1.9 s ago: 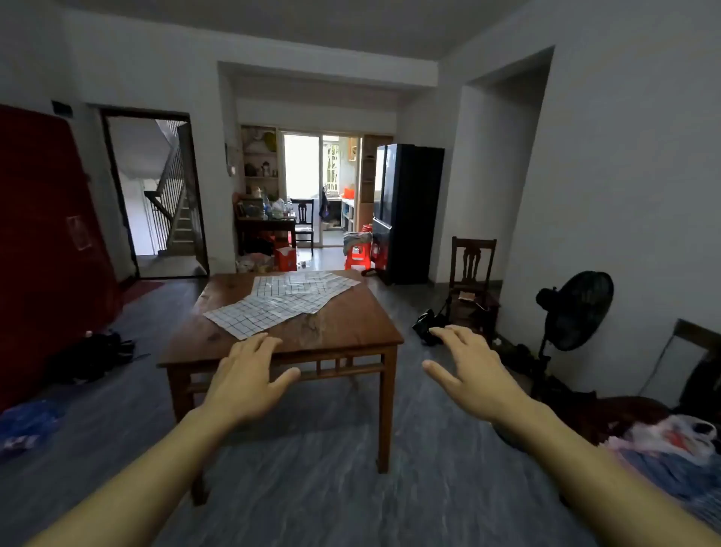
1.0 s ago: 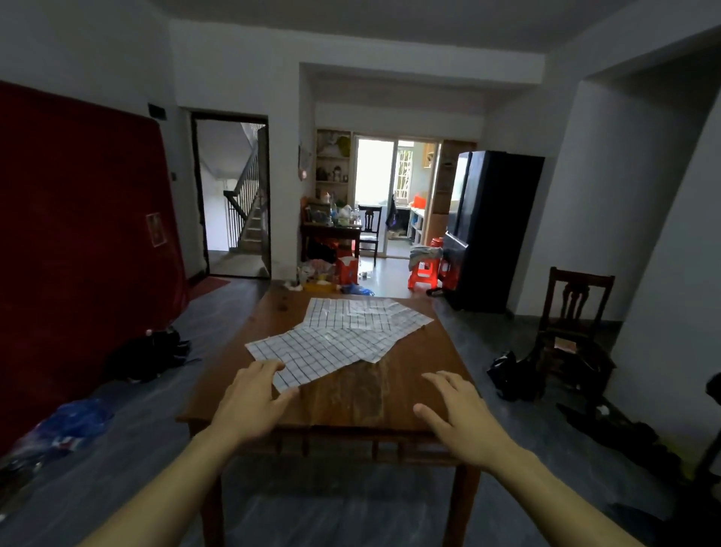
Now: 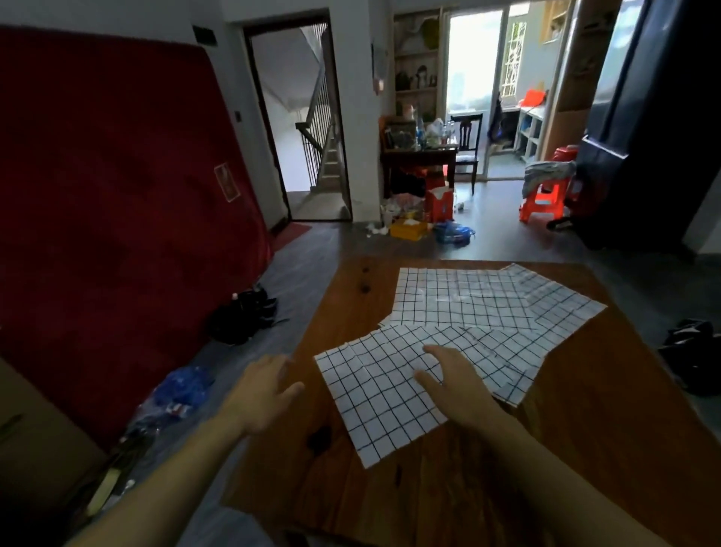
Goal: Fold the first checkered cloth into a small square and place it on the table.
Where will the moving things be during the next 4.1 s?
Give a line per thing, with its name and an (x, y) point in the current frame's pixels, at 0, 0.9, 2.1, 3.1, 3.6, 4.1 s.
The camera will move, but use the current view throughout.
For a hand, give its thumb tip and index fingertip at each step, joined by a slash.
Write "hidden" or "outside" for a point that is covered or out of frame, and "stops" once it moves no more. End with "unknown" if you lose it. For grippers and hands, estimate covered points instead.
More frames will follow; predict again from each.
white checkered cloth: (397, 383) (397, 383) (403, 379) (378, 356) (352, 383) (340, 433)
left hand: (303, 380)/(293, 359) (298, 330)/(305, 321) (321, 369)/(326, 369) (307, 337)/(315, 331) (275, 361)/(272, 360) (252, 425)/(248, 427)
right hand: (414, 369)/(423, 345) (349, 362)/(370, 351) (367, 445)/(367, 438) (377, 400)/(379, 393) (372, 418)/(373, 415) (399, 488)/(396, 483)

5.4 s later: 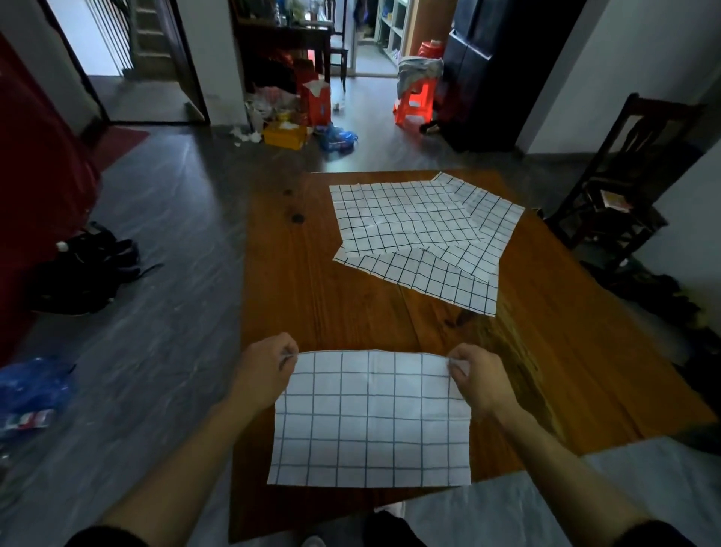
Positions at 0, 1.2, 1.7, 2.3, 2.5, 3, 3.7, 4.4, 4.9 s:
white checkered cloth: (371, 417) (367, 417) (368, 422) (366, 424) (366, 424) (366, 416) (380, 393) (385, 376) (431, 438)
left hand: (295, 357)/(298, 357) (340, 459)/(339, 428) (302, 477)/(303, 444) (293, 490)/(296, 465) (293, 495)/(296, 473) (302, 468)/(297, 468) (340, 413)/(341, 389) (328, 340)/(324, 341) (355, 417)/(361, 416)
right hand: (450, 365)/(445, 362) (365, 472)/(367, 430) (400, 479)/(405, 439) (433, 483)/(433, 442) (439, 484)/(434, 442) (424, 451)/(426, 416) (390, 400)/(383, 399) (456, 342)/(443, 337) (503, 391)/(490, 387)

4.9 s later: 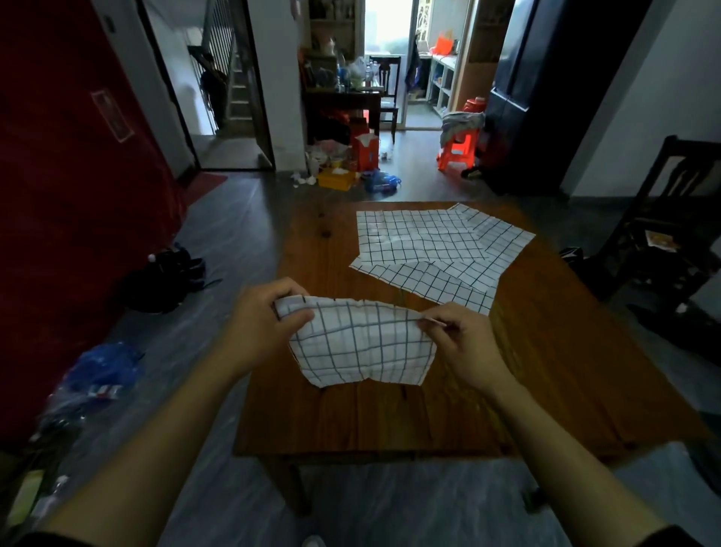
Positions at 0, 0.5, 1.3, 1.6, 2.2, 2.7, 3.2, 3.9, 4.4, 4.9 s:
white checkered cloth: (363, 341) (347, 353) (337, 338) (335, 331) (333, 362) (332, 368) (339, 376) stops
left hand: (310, 314)/(311, 308) (304, 289)/(302, 278) (312, 291)/(314, 283) (306, 282)/(308, 277) (295, 352)/(296, 344) (305, 353)/(305, 349) (324, 371)/(321, 339) (339, 373)/(343, 340) (311, 371)/(309, 345) (322, 357)/(325, 333)
right hand: (426, 323)/(416, 318) (398, 301)/(392, 307) (388, 307)/(381, 302) (386, 294)/(380, 289) (385, 358)/(378, 352) (365, 362)/(366, 353) (348, 365)/(355, 335) (339, 369)/(337, 341) (373, 365)/(374, 339) (364, 357)/(365, 332)

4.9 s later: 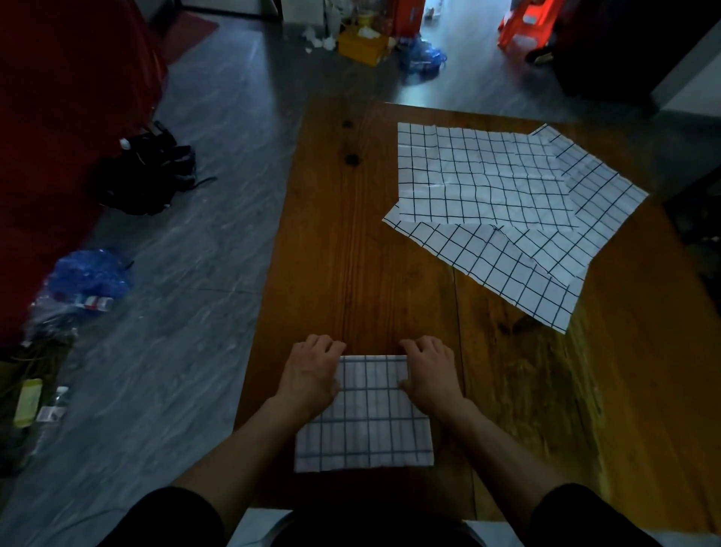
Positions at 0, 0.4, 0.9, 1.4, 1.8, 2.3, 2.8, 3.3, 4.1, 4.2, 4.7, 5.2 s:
white checkered cloth: (366, 411) (368, 413) (385, 397) (384, 392) (392, 392) (386, 401) (386, 401) (388, 400) (420, 402) (438, 405) (552, 472) outside
left hand: (341, 375)/(345, 338) (359, 369)/(366, 333) (375, 351)/(380, 348) (357, 367)/(362, 358) (349, 364)/(353, 358) (347, 378)/(353, 358) (359, 404)/(366, 367) (358, 386)/(361, 345) (399, 375)/(401, 359) (406, 386)/(407, 375) (511, 412)/(511, 401) (677, 484)/(678, 473)
right hand: (396, 377)/(400, 338) (396, 367)/(394, 361) (403, 339)/(401, 331) (433, 361)/(428, 356) (428, 365)/(423, 359) (413, 407)/(411, 380) (409, 412)/(407, 370) (417, 394)/(419, 357) (440, 389)/(434, 394) (464, 401)/(456, 404) (575, 471)/(586, 488) outside

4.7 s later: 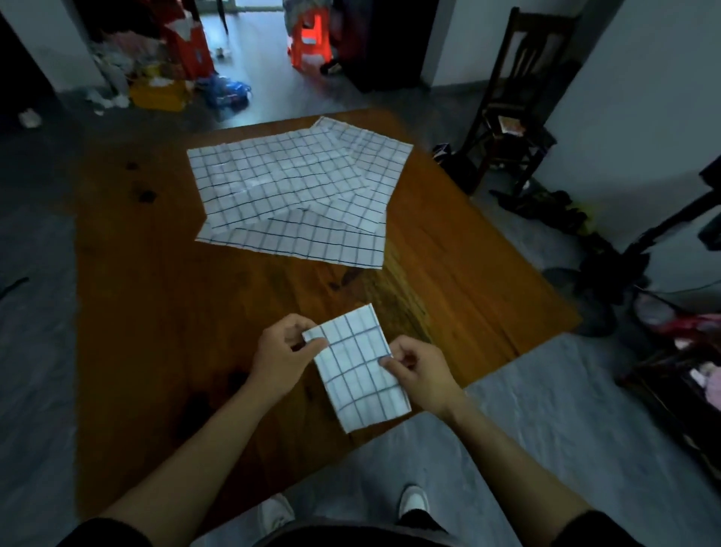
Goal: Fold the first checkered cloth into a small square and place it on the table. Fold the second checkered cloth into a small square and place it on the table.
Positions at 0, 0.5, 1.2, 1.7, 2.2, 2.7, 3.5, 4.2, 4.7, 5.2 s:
white checkered cloth: (358, 368) (469, 341) (472, 317) (479, 318) stops
left hand: (324, 341)/(320, 333) (453, 331)/(452, 323) (454, 305)/(450, 302) (453, 295)/(451, 298) (441, 343)/(412, 332) outside outside outside outside outside
right hand: (384, 360)/(392, 367) (502, 331)/(512, 337) (496, 300)/(499, 302) (492, 285)/(489, 281) (459, 310)/(442, 294) (369, 506)/(334, 452) outside outside outside outside

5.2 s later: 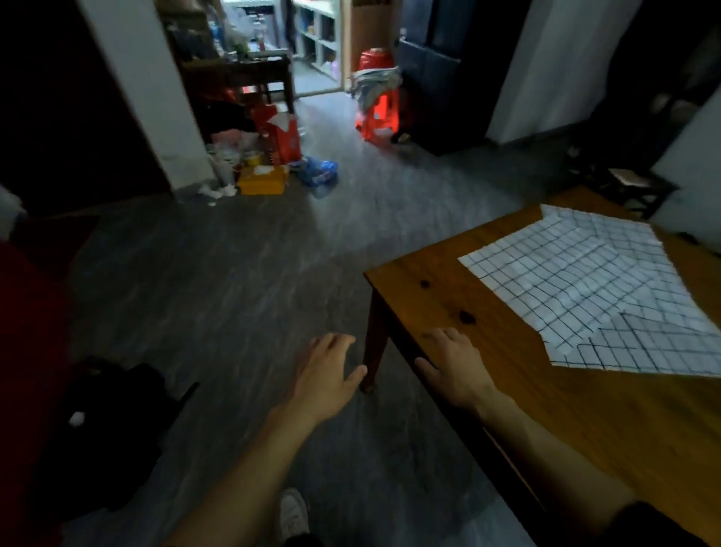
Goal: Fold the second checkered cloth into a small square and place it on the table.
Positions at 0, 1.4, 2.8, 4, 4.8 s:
white checkered cloth: (558, 276) (558, 276) (555, 266) (507, 272) (450, 284)
left hand: (365, 362)/(353, 334) (475, 255)/(480, 249) (495, 254)/(494, 252) (443, 252)/(446, 250) (385, 247)/(388, 243)
right hand: (416, 359)/(420, 331) (522, 298)/(541, 291) (509, 302)/(529, 291) (529, 329)/(525, 330) (461, 341)/(460, 334)

